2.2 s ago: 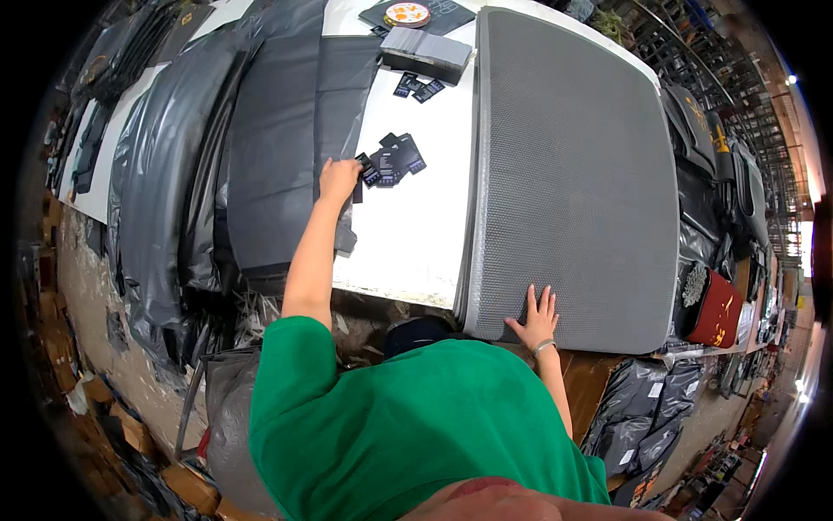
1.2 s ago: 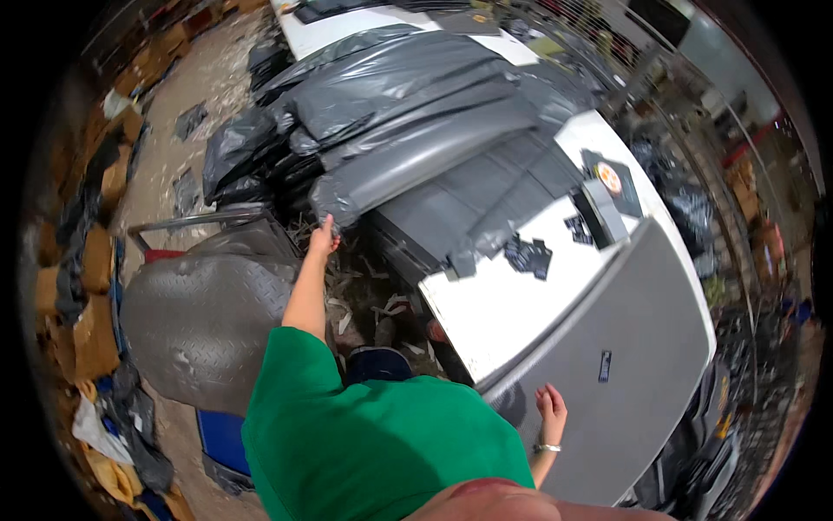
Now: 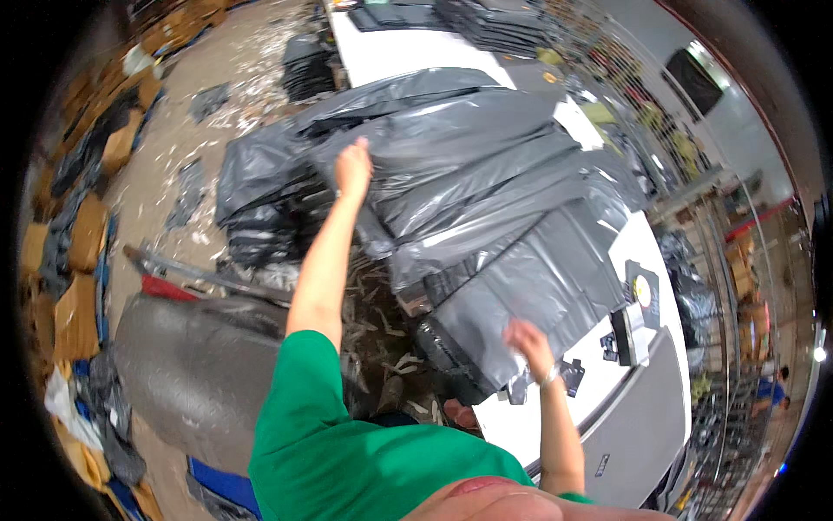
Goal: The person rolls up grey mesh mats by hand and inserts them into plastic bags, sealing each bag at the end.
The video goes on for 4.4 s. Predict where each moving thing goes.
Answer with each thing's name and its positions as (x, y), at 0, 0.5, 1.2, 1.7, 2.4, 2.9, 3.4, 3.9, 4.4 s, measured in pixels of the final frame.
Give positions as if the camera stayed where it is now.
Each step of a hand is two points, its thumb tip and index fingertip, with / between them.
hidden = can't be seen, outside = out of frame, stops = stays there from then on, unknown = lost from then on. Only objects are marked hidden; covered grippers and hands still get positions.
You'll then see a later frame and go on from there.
grey mesh mat: (625, 436) (625, 436) (625, 436) (625, 436) (625, 436) (625, 436) (625, 436) (593, 519) outside
rolled mat in sealed grey bag: (449, 137) (454, 102) (454, 102) (454, 102) (454, 102) (454, 102) hidden hidden hidden
left hand: (361, 133)/(369, 156) (454, 255)/(449, 238) outside unknown
right hand: (521, 337)/(516, 325) (533, 469)/(540, 462) (530, 506)/(544, 498) outside outside outside outside outside outside

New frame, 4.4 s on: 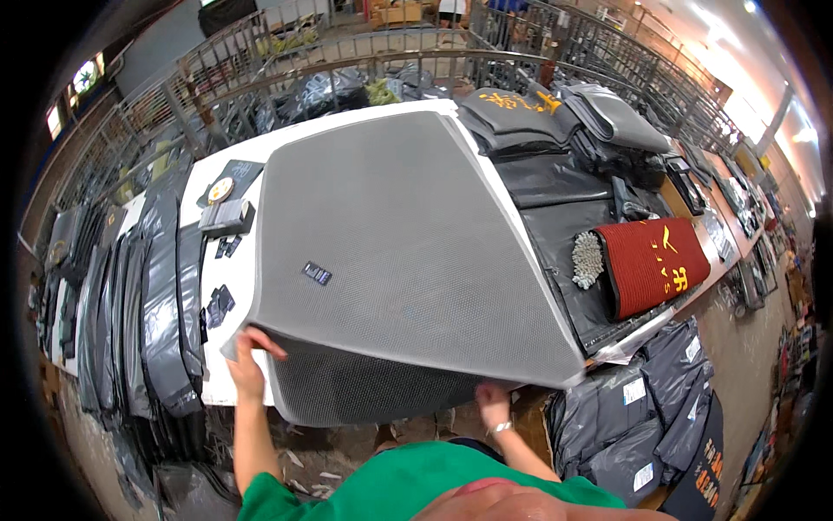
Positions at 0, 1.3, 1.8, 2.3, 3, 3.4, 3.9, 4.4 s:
grey mesh mat: (397, 254) (394, 298) (408, 334) (404, 297) (386, 202) (410, 368) (381, 327) (399, 322)
left hand: (237, 329)/(267, 343) (329, 388)/(330, 369) (334, 320)/(322, 308) (373, 246)/(366, 237) (351, 198)/(352, 174) (364, 356)/(370, 327) (351, 300)/(344, 299) (353, 302)/(345, 293)
right hand: (478, 392)/(479, 387) (488, 350)/(488, 334) (458, 291)/(466, 285) (415, 233)/(421, 218) (398, 192)/(393, 165) (419, 358)/(422, 333) (400, 332)/(401, 292) (395, 349)/(402, 312)

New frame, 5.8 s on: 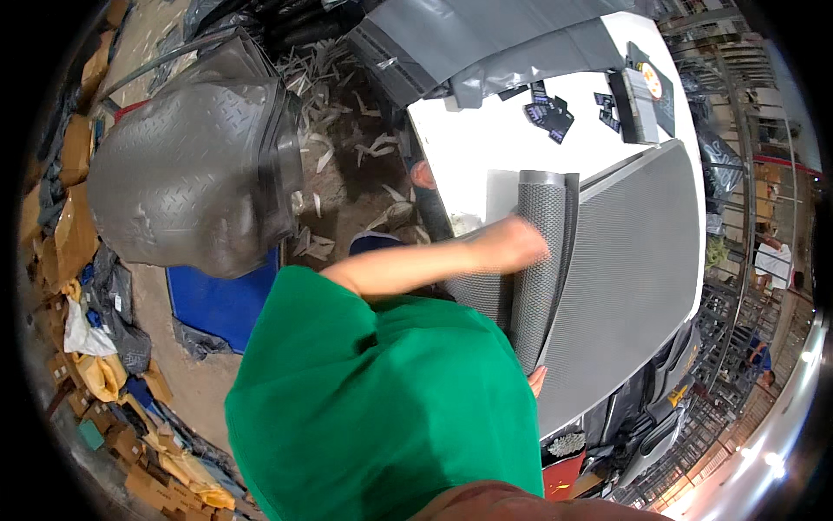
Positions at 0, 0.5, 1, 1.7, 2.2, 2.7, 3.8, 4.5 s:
grey mesh mat: (536, 293) (537, 303) (537, 299) (536, 301) (535, 302) (571, 329) (527, 439) (551, 486)
long grey plastic bag: (469, 33) (469, 33) (446, 59) (495, 20) (497, 17) (589, 28) (616, 243) (603, 235)
left hand: (531, 253)/(537, 253) (400, 40)/(410, 28) (372, 66)/(397, 52) (368, 60)/(373, 56) (375, 67)/(396, 59) (566, 38)/(570, 38) (571, 285)/(583, 285) (511, 275)/(516, 274)

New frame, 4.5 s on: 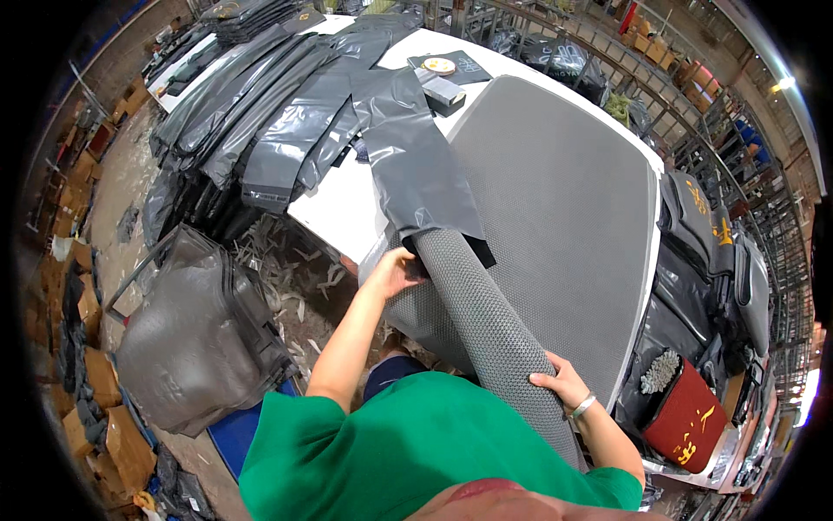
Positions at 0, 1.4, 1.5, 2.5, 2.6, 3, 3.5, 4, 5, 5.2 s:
grey mesh mat: (501, 345) (572, 219) (572, 219) hidden hidden hidden hidden hidden hidden hidden
long grey plastic bag: (410, 163) (574, 201) (557, 221) (540, 230) (542, 233) (530, 243) (523, 253) (523, 253) (539, 233) (545, 233)
left hand: (412, 256)/(420, 255) (495, 255)/(488, 254) (470, 278)/(465, 275) (492, 355)/(496, 348) (495, 356)/(498, 348) (492, 351)/(498, 345) (489, 357)/(495, 349) (490, 344)/(494, 340) (458, 278)/(489, 283) (458, 288)/(486, 288)
right hand: (531, 378)/(527, 353) (545, 296)/(543, 295) (523, 323)/(521, 322) (490, 360)/(484, 360) (490, 360)/(484, 359) (487, 363)/(482, 367) (493, 363)/(493, 365) (494, 363)/(494, 359) (528, 334)/(525, 319) (532, 328)/(534, 327)

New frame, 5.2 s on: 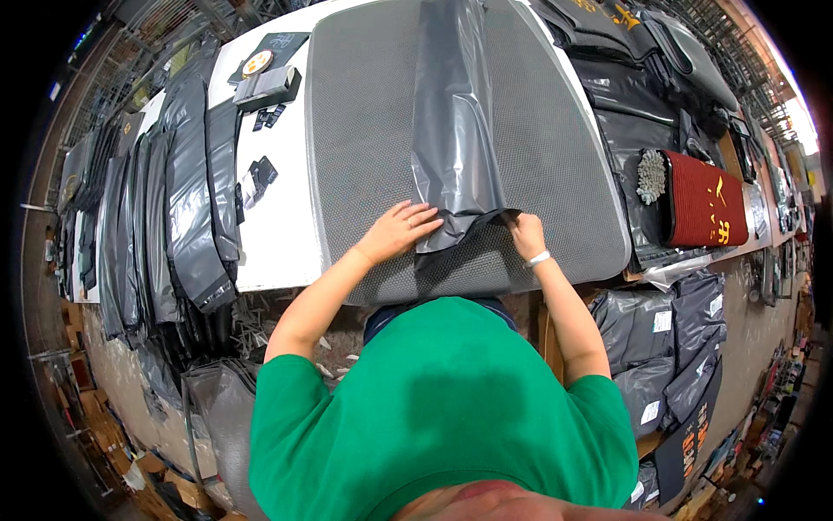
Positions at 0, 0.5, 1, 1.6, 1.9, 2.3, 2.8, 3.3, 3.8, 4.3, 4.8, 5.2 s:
grey mesh mat: (521, 150) (521, 150) (521, 150) (521, 150) (521, 150) (521, 150) (521, 150) (521, 150) (521, 150) (521, 150) (521, 150) (508, 163)
long grey plastic bag: (456, 124) (451, 140) (448, 127) (337, 219) (144, 206) (115, 237) stops
small dark label card: hidden hidden hidden hidden hidden hidden hidden (256, 188) (286, 160) (423, 167) stops
left hand: (414, 236)/(437, 218) (402, 251)/(395, 257) (450, 224)/(414, 211) (268, 356)/(237, 337) (108, 338)/(91, 335) (137, 313)/(124, 312) (172, 248)/(165, 241) (269, 203)/(252, 187) (285, 176)/(290, 172) (359, 308)/(343, 299) (356, 291)/(336, 280) (410, 251)/(402, 245)
right hand: (505, 219)/(506, 216) (495, 230)/(506, 249) (460, 240)/(465, 227) (347, 153)/(330, 159) (114, 199)/(117, 179) (276, 228)/(272, 212) (391, 239)/(395, 197) (414, 267)/(422, 237) (482, 278)/(489, 259) (536, 288)/(530, 284) (517, 310)/(511, 308) (505, 330)/(502, 327)

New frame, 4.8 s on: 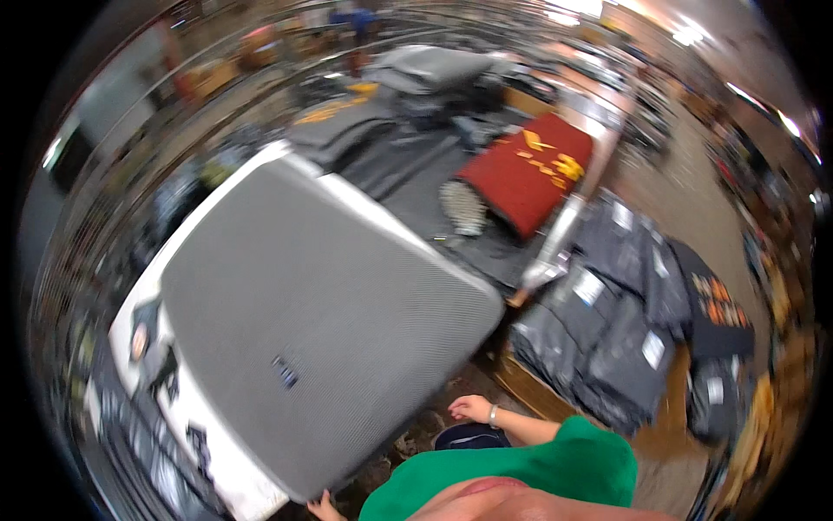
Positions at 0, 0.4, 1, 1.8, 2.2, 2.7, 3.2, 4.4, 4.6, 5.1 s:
grey mesh mat: (319, 319) (318, 327) (303, 312) (316, 334) (345, 369) (364, 380) (325, 331) (364, 380) (357, 364) (352, 346)
left hand: (324, 486)/(306, 486) (319, 441)/(314, 439) (137, 400)/(140, 386) (288, 444)/(278, 427) (304, 451)/(291, 437) (290, 400)/(272, 392) (246, 316)/(244, 316) (303, 367)/(295, 370) (303, 363)/(294, 370) (245, 414)/(244, 408)
right hand: (452, 409)/(447, 410) (460, 429)/(456, 428) (375, 313)/(373, 291) (382, 327)/(363, 321) (389, 350)/(376, 336) (341, 319)/(339, 307) (291, 275)/(277, 253) (367, 368)/(356, 345) (336, 364)/(332, 349) (370, 400)/(328, 372)

